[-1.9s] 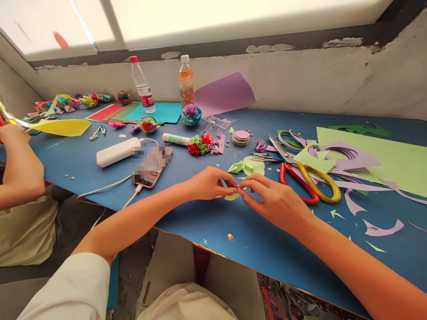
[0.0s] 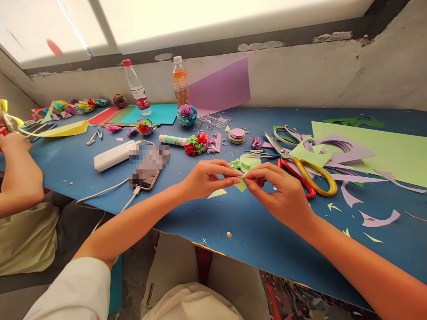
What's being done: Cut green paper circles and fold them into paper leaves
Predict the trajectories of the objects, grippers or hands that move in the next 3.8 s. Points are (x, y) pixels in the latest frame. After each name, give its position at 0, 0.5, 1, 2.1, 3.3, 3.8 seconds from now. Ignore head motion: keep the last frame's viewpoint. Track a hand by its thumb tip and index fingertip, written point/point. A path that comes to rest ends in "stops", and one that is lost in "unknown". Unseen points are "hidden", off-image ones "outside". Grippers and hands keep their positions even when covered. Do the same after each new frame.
small light green paper semicircle: (241, 183) (239, 184) (240, 184) (236, 180) (236, 205) (237, 206)
left hand: (241, 181)/(244, 177) (241, 182)/(240, 181) (242, 182)/(243, 179) (244, 188)/(231, 184) (234, 203)/(232, 195) (234, 202)/(233, 201)
right hand: (247, 178)/(245, 181) (245, 180)/(243, 183) (246, 179)/(245, 182) (233, 180)/(237, 187) (237, 194)/(235, 197) (237, 198)/(236, 203)

